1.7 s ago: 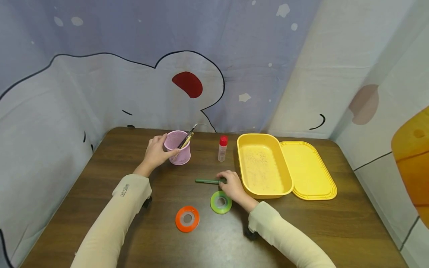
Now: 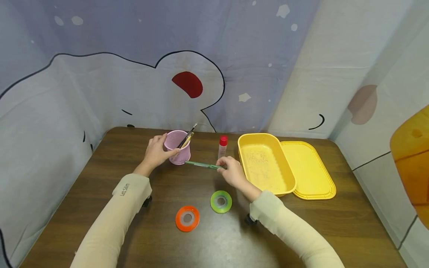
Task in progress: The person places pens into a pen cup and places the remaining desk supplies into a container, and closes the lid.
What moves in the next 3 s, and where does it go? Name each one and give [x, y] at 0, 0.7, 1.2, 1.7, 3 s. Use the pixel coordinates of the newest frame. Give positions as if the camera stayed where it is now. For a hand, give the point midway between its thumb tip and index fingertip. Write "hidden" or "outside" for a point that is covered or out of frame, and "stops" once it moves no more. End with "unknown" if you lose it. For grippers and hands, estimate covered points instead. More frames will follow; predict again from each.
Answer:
green pen: [204, 165] [196, 141] [190, 141] [189, 141] hidden
right hand: [215, 167] [208, 143] [202, 139] [198, 136] unknown

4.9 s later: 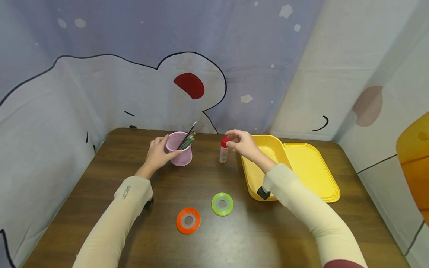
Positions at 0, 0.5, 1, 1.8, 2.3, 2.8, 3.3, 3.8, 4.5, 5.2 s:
orange tape roll: [188, 221] [188, 221] [188, 221] [188, 221] [188, 221] [188, 221] [188, 221] [189, 221] [189, 221] [205, 194]
left hand: [173, 143] [173, 143] [172, 144] [170, 156] [180, 177] [184, 195] [186, 210] [187, 219] [188, 219] [204, 193]
right hand: [223, 139] [242, 136] [261, 140] [284, 149] [288, 156] [287, 160] stops

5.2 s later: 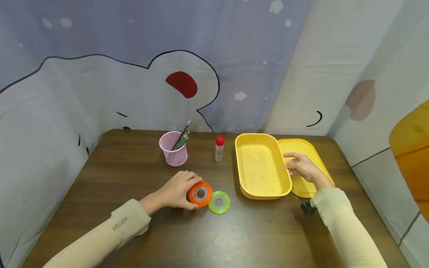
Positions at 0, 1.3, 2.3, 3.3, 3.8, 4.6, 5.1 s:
orange tape roll: [200, 194] [248, 166] [256, 169] stops
left hand: [199, 193] [245, 165] [253, 168] [253, 163] [231, 171] [216, 199] [216, 202]

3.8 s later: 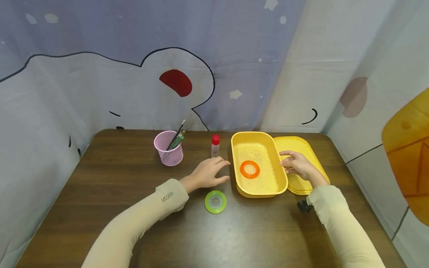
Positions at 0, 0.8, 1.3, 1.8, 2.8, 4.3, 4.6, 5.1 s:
green tape roll: [216, 202] [216, 202] [216, 202] [214, 201] [234, 173] [248, 181] stops
left hand: [227, 171] [213, 199] [213, 201] [212, 199] [231, 173] [247, 181] stops

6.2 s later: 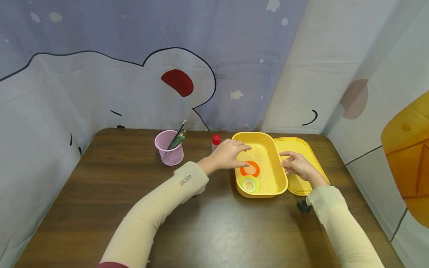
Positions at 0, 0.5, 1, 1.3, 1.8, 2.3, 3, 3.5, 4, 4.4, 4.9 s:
glue bottle with red cap: [216, 146] [216, 146] [216, 146] [216, 146] [216, 147] [216, 147] [219, 139] [233, 139] [251, 151] [259, 160] [266, 167]
left hand: [247, 157] [236, 135] [221, 137] [218, 140] [215, 144] [214, 146] [218, 138] [232, 139] [249, 151] [258, 160] [264, 167]

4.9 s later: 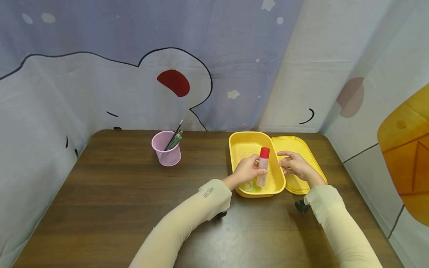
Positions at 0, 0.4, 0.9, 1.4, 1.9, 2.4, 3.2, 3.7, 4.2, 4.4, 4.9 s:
glue bottle with red cap: [263, 167] [264, 171] [264, 172] [266, 171] [267, 172] stops
left hand: [261, 166] [262, 169] [263, 170] [264, 169] [265, 169] [264, 169] [260, 157] [241, 144] [229, 146] stops
right hand: [274, 158] [274, 158] [275, 158] [275, 158] [275, 158] [275, 158] [286, 158] [303, 160] [313, 166] [314, 168] [317, 174]

